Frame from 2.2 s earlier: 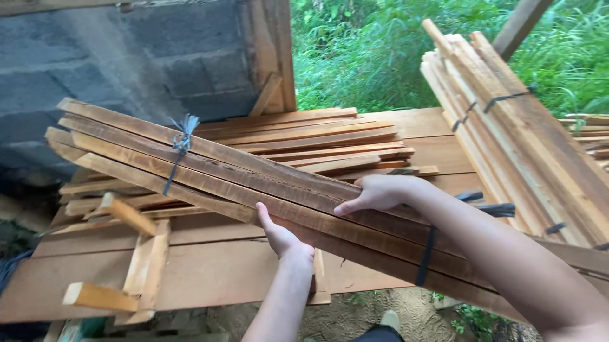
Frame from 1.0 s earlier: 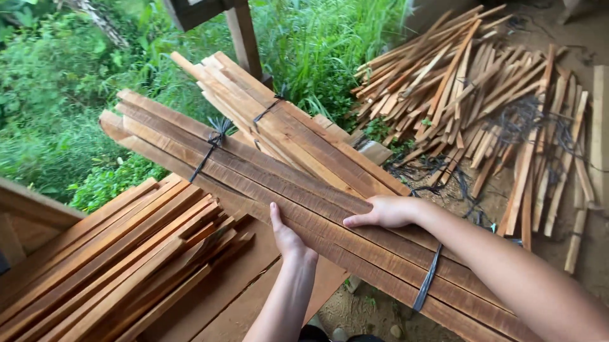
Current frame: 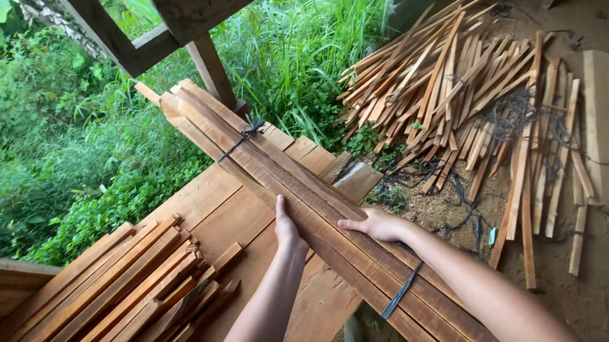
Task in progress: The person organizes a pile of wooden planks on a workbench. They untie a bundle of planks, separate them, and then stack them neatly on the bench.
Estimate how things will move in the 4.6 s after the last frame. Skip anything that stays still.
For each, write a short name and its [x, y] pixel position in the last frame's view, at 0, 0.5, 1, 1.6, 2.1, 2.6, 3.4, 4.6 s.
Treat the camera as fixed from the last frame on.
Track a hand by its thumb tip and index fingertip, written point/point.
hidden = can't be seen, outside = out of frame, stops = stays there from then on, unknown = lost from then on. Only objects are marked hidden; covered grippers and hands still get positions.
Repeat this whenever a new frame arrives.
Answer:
tied bundle of wooden slats: [350, 247] [350, 246] [351, 242] [354, 242] [355, 236] stops
left hand: [279, 196]/[294, 201] [280, 199]/[291, 200] [314, 248]/[326, 237] [316, 240]/[324, 227] [320, 239]/[312, 227] [320, 239]/[311, 227] [313, 246]/[314, 228] [315, 245]/[319, 225]
right hand: [340, 223]/[361, 210] [345, 222]/[369, 205] [348, 219]/[370, 208] [351, 213]/[371, 204] [358, 216]/[369, 204] stops

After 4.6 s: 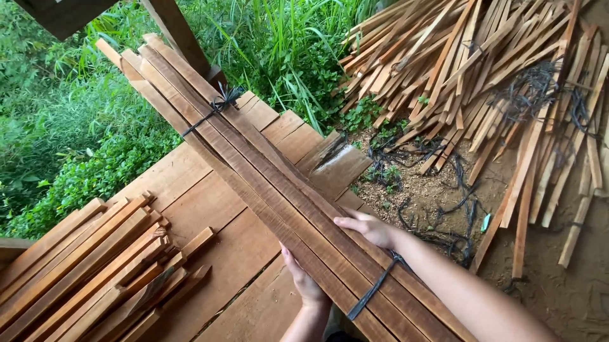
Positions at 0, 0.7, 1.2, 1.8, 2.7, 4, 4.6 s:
tied bundle of wooden slats: [324, 239] [334, 229] [354, 214] [350, 210] [330, 211] [323, 218] [299, 212]
left hand: [283, 251]/[291, 226] [330, 264]/[323, 242] [367, 307]/[369, 253] [367, 305]/[369, 250] [360, 299]/[338, 263] outside/[387, 319] [329, 275]/[294, 258]
right hand: [337, 221]/[337, 211] [364, 292]/[388, 242] [377, 323]/[426, 276] [377, 320]/[424, 275] [394, 338]/[422, 295] outside outside

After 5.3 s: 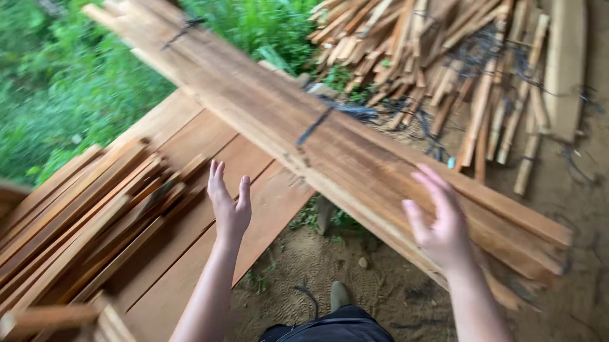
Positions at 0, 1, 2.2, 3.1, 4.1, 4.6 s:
orange-brown wooden slat: hidden [89, 307] [89, 307] [74, 323] outside outside
left hand: [247, 179]/[222, 164] [59, 340]/[35, 338] outside outside outside outside
right hand: [405, 203]/[415, 174] [104, 265]/[96, 245] outside [97, 302]/[87, 290] outside outside/[129, 339]

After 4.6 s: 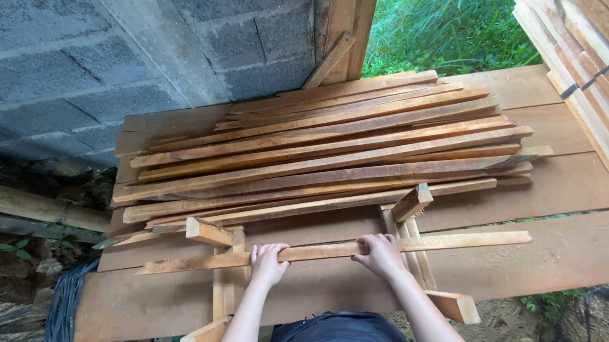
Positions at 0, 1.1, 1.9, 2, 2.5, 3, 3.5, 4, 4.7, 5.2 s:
orange-brown wooden slat: [333, 251] [329, 254] [335, 291] [335, 293] [331, 293] stops
left hand: [290, 263]/[287, 247] [295, 268]/[291, 254] [296, 303]/[288, 288] [297, 308]/[288, 289] [294, 306]/[285, 292] [294, 306]/[287, 286] [295, 306]/[288, 284] [295, 305]/[287, 284] [294, 302]/[286, 285] [299, 305]/[290, 290]
right hand: [354, 257]/[360, 242] [350, 258]/[354, 245] [345, 295]/[354, 282] [346, 297]/[354, 282] [341, 301]/[351, 283] [342, 300]/[350, 284] [341, 298]/[350, 283] [342, 297]/[350, 282] [341, 297]/[349, 282] [343, 301]/[347, 286]

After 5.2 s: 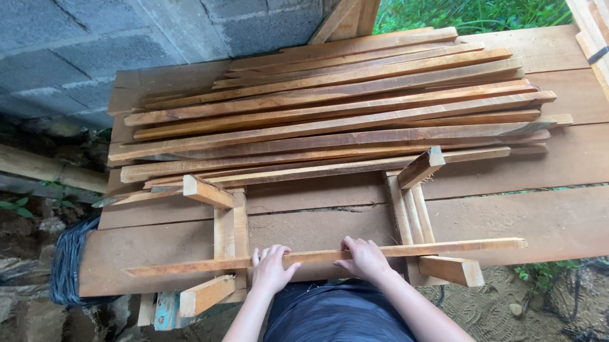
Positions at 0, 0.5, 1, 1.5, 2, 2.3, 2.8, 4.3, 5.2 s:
pale yellow wooden slat: [331, 169] [331, 169] [331, 169] [331, 169] [322, 171] [320, 173] [311, 160] [328, 245] [324, 246]
left hand: [296, 266]/[287, 252] [301, 271]/[291, 254] [296, 259]/[290, 253] [297, 210]/[289, 200] [282, 186]/[277, 171] [274, 189]/[274, 172] [250, 177]/[252, 158] [289, 267]/[274, 239] [291, 266]/[281, 242]
right hand: [340, 262]/[345, 248] [334, 265]/[341, 247] [327, 262]/[339, 248] [336, 203]/[343, 189] [350, 180]/[351, 160] [349, 178]/[354, 162] [358, 166]/[366, 147] [343, 245]/[351, 234] [335, 243]/[346, 233]

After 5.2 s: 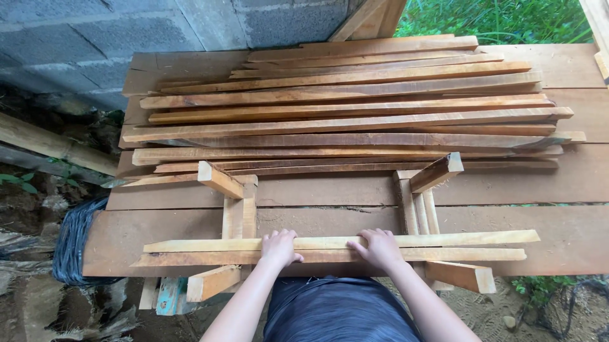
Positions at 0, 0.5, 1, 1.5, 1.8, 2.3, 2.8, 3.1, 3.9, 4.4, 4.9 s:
pointed reddish-brown wooden slat: [350, 140] [350, 140] [350, 140] [350, 140] [344, 139] [335, 140] [341, 215] [350, 228] [346, 215] [345, 228] [342, 230]
left hand: [302, 260]/[294, 236] [305, 260]/[295, 236] [306, 249]/[295, 241] [313, 169]/[309, 162] [301, 159]/[294, 136] [290, 149]/[290, 134] [308, 225]/[291, 205] [312, 235]/[298, 220] [318, 260]/[309, 237] [309, 265]/[304, 245] [308, 265]/[304, 245]
right hand: [348, 241]/[360, 232] [342, 250]/[362, 240] [343, 244]/[358, 240] [359, 151]/[371, 138] [357, 150]/[367, 133] [372, 150]/[372, 134] [365, 233]/[381, 210] [360, 241]/[373, 222] [350, 219]/[359, 212] [346, 234]/[356, 224] [345, 234]/[355, 224]

